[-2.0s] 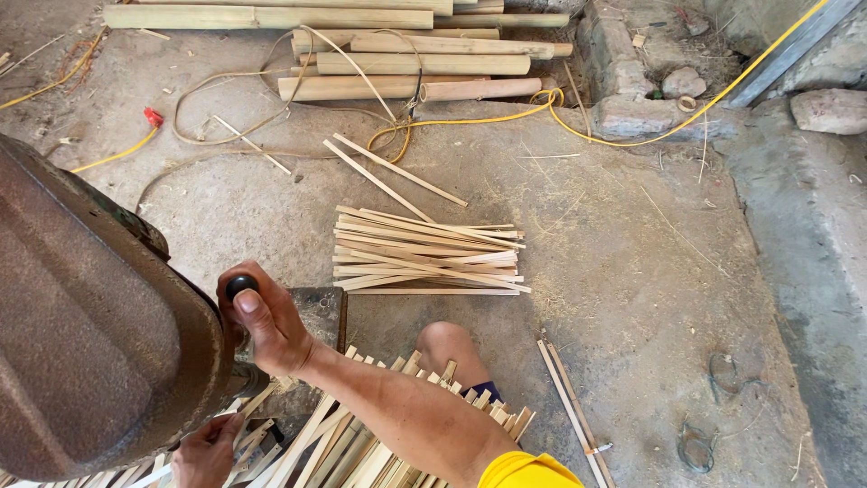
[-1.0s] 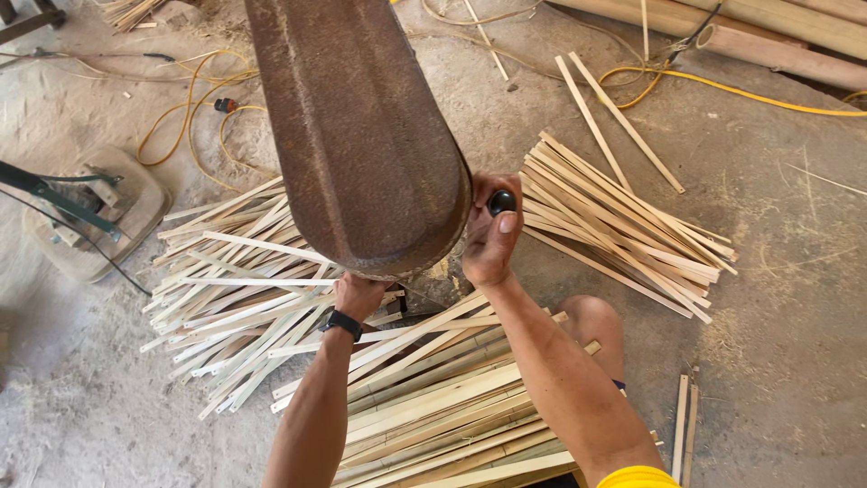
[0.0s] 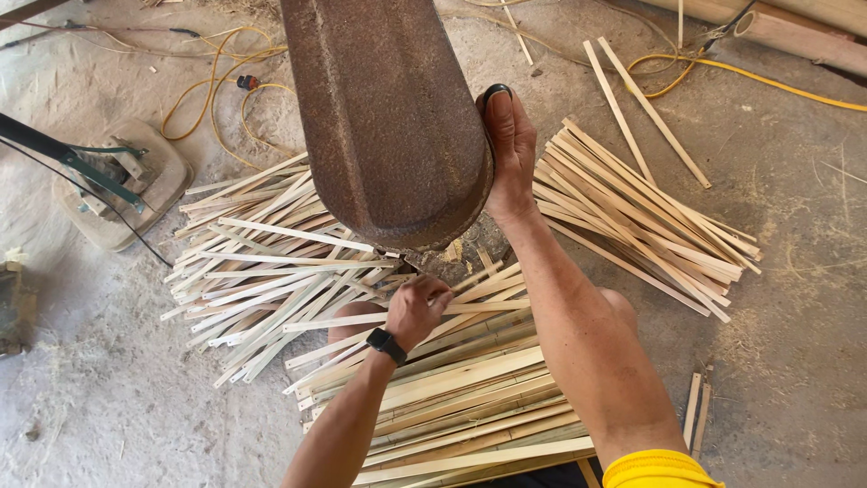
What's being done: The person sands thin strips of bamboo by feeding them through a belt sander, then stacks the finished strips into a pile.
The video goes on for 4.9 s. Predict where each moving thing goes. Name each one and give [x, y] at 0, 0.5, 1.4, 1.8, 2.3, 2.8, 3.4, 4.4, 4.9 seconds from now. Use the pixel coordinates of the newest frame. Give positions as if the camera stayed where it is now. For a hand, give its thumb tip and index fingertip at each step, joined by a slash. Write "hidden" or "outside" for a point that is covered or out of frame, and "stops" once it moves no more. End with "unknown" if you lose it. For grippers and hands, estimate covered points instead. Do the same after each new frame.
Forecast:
black lever knob: [496, 99] [500, 100] [514, 140] [521, 163] [526, 189] [490, 90] [492, 87] [493, 89] [499, 103]
thin bamboo strip: [396, 317] [322, 276] [318, 273] [319, 274] [318, 275] [327, 275] hidden hidden hidden
thin bamboo strip: [406, 314] [406, 314] [406, 314] [406, 314] [406, 314] [406, 314] [403, 313] [321, 281] [320, 280]
left hand: [451, 294]/[447, 292] [408, 264]/[404, 260] [408, 263]/[407, 262] [407, 264]/[406, 260] [408, 264]/[406, 261] [403, 268]/[404, 261] [457, 306]/[449, 304] [407, 266]/[398, 262] [408, 266]/[400, 266]
right hand: [502, 110]/[475, 129] [506, 112]/[477, 130] [523, 155]/[491, 153] [529, 173]/[497, 167] [530, 200]/[505, 193] [497, 104]/[464, 131] [498, 104]/[461, 126] [496, 107]/[466, 131] [504, 125]/[474, 143]

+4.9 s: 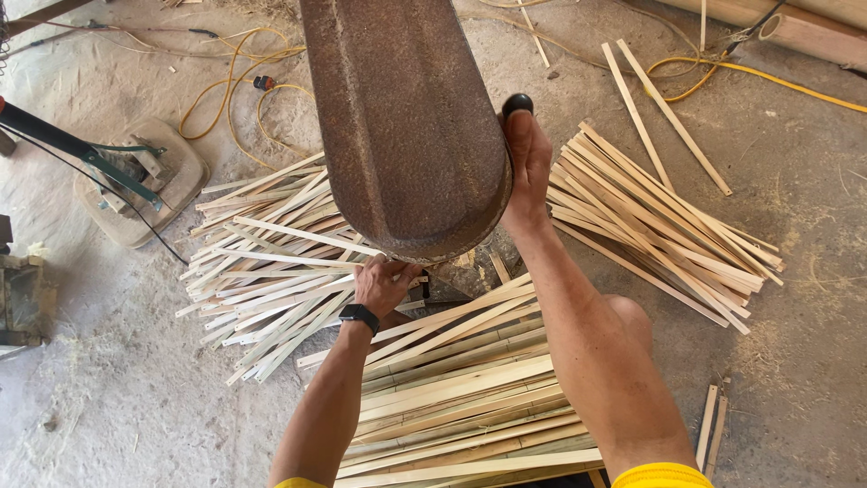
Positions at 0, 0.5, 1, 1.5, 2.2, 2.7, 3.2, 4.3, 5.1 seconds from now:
black lever knob: [518, 107] [529, 143] [536, 166] [537, 177] [495, 79] [500, 83] [496, 82] [530, 159] [513, 118]
thin bamboo strip: [415, 323] [415, 323] [415, 323] [415, 323] [415, 323] [372, 307] [332, 287] stops
left hand: [420, 269]/[411, 268] [425, 262]/[409, 275] [428, 260]/[407, 276] [428, 262]/[410, 273] [435, 283]/[428, 273] [417, 290]/[426, 281] [405, 277]/[408, 268] [419, 265]/[413, 263] [423, 262]/[412, 262]
right hand: [523, 130]/[491, 148] [531, 164]/[493, 166] [541, 179]/[510, 159] [535, 194]/[510, 172] [493, 80]/[472, 87] [514, 71]/[482, 81] [503, 73]/[479, 86] [546, 151]/[510, 160] [540, 97]/[505, 126]

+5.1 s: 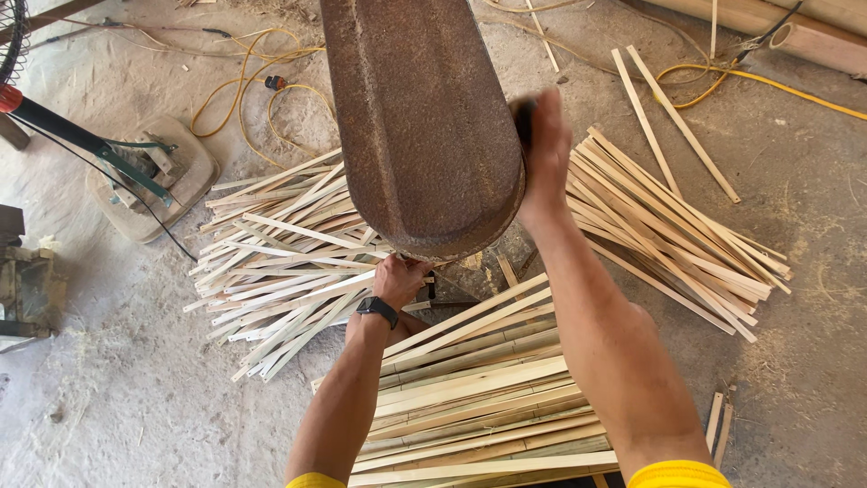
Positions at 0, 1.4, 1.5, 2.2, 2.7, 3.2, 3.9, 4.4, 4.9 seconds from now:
black lever knob: [524, 119] [510, 91] [510, 91] [537, 145] [541, 169] [546, 188] [508, 91] stops
thin bamboo strip: [440, 329] [337, 277] [336, 278] [336, 277] [340, 275] [339, 276] [339, 275] [323, 289] hidden
thin bamboo strip: hidden hidden hidden hidden hidden [440, 336] [440, 336] [438, 334] [366, 292]
left hand: [429, 262]/[418, 262] [418, 263]/[413, 263] [419, 263]/[414, 261] [419, 263]/[414, 261] [418, 263]/[416, 257] [419, 263]/[415, 258] [408, 264]/[407, 257] [489, 316]/[487, 312] [420, 277]/[415, 269]
right hand: [552, 98]/[516, 127] [524, 77]/[499, 123] [527, 77]/[503, 125] [561, 139]/[512, 152] [560, 160]/[522, 172] [561, 178]/[529, 181] [524, 71]/[501, 123] [519, 76]/[499, 121] [522, 79]/[498, 123]

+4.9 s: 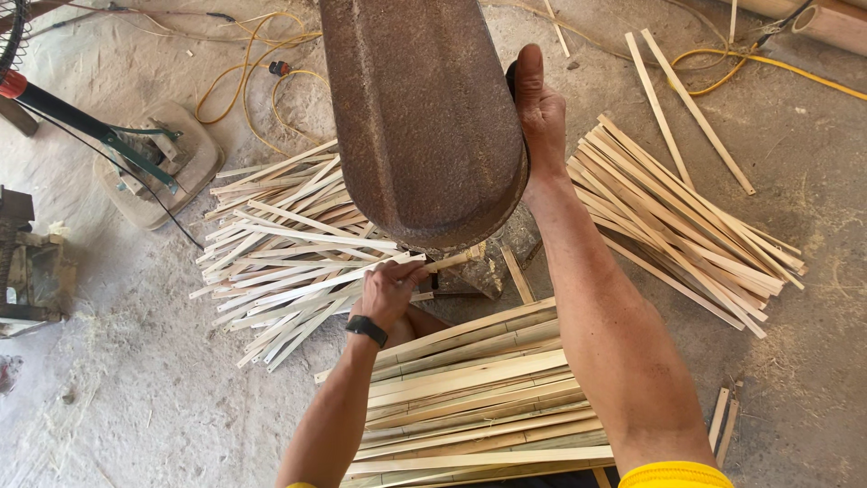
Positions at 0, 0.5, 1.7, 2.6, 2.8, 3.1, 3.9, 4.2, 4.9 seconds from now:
black lever knob: [516, 77] [515, 82] [523, 100] [516, 77] [513, 79] [514, 79] [527, 105] [544, 143] [550, 186]
thin bamboo strip: [368, 286] [337, 274] [336, 274] hidden hidden hidden hidden hidden hidden
thin bamboo strip: [440, 336] [440, 336] [440, 336] [393, 315] [360, 283] [347, 273] stops
left hand: [423, 272]/[419, 264] [426, 258]/[418, 257] [427, 258]/[420, 256] [453, 282]/[459, 276] [428, 272]/[427, 263] [421, 260]/[415, 255] stops
right hand: [529, 66]/[504, 113] [532, 74]/[503, 124] [547, 90]/[517, 137] [529, 66]/[494, 110] [529, 69]/[495, 111] [527, 70]/[492, 110] [547, 96]/[514, 134] [566, 138]/[519, 152] [567, 183]/[532, 172]

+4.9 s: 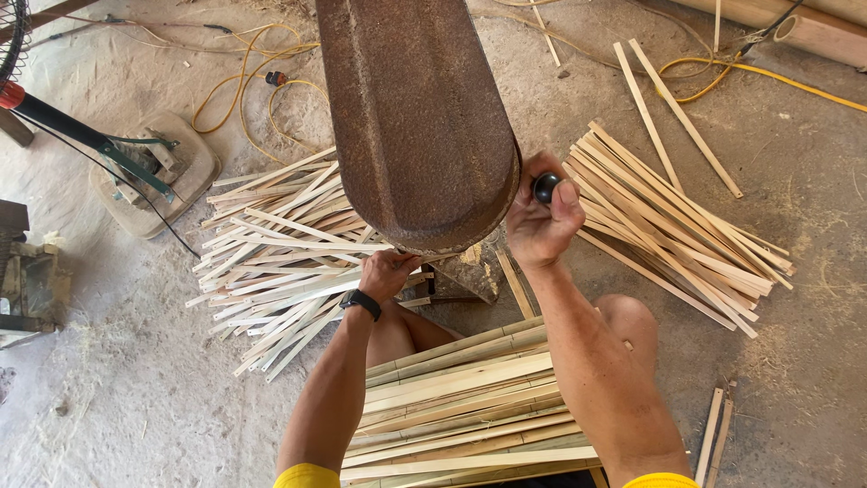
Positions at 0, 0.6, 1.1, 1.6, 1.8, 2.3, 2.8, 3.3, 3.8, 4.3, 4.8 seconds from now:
black lever knob: [546, 188] [510, 86] [515, 86] [516, 86] [516, 87] [513, 89] [509, 89] [513, 92] [538, 143] [542, 165] [546, 192]
thin bamboo strip: [447, 348] [447, 348] [447, 348] [422, 316] [367, 296] [337, 281] [337, 277] stops
left hand: [420, 261]/[412, 257] [420, 263]/[416, 255] [426, 298]/[436, 295] [453, 300]/[464, 293] [413, 288]/[415, 278] [404, 270]/[401, 264] [401, 265]/[399, 262] [407, 261]/[404, 262] [409, 263]/[406, 263] [425, 256]/[409, 264] [427, 256]/[407, 261]
right hand: [562, 185]/[528, 175] [526, 74]/[499, 123] [528, 78]/[496, 125] [533, 79]/[497, 126] [529, 80]/[497, 129] [525, 82]/[491, 126] [522, 85]/[489, 127] [529, 90]/[493, 134] [557, 144]/[512, 160] [557, 159]/[523, 177] [562, 189]/[528, 190]

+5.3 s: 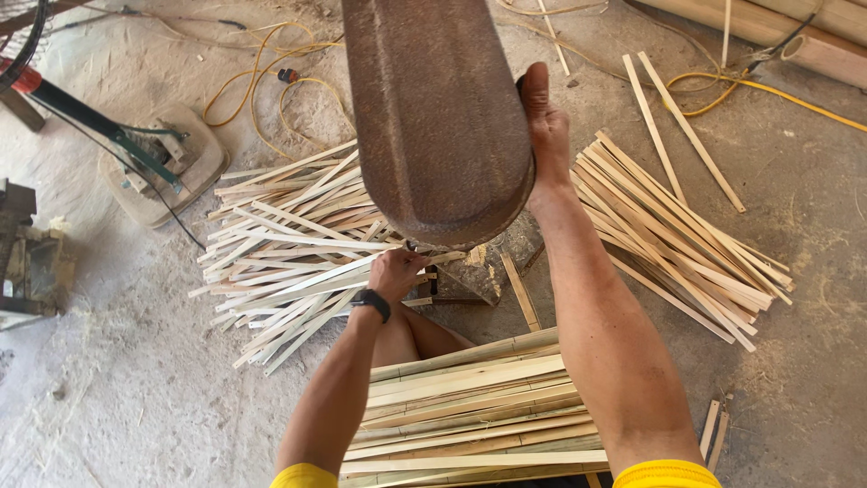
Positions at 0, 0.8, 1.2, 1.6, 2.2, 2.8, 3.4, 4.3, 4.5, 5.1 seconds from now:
black lever knob: [526, 89] [527, 82] [537, 85] [534, 89] [531, 94] [531, 95] [547, 126] [555, 168] [555, 177] [554, 194]
thin bamboo strip: [458, 357] [458, 357] [446, 339] [369, 292] [344, 274] stops
left hand: [425, 258]/[420, 261] [461, 328]/[459, 314] [497, 328]/[492, 326] [422, 283]/[424, 278] [420, 265]/[415, 264] [421, 264]/[416, 263] [419, 262]/[416, 263] [427, 261]/[420, 261] stops
right hand: [541, 82]/[504, 123] [540, 83]/[499, 125] [551, 86]/[504, 116] [546, 87]/[501, 118] [545, 92]/[502, 125] [544, 97]/[500, 131] [571, 127]/[528, 153] [572, 163]/[538, 184] [573, 176]/[537, 184] [574, 194]/[541, 177]

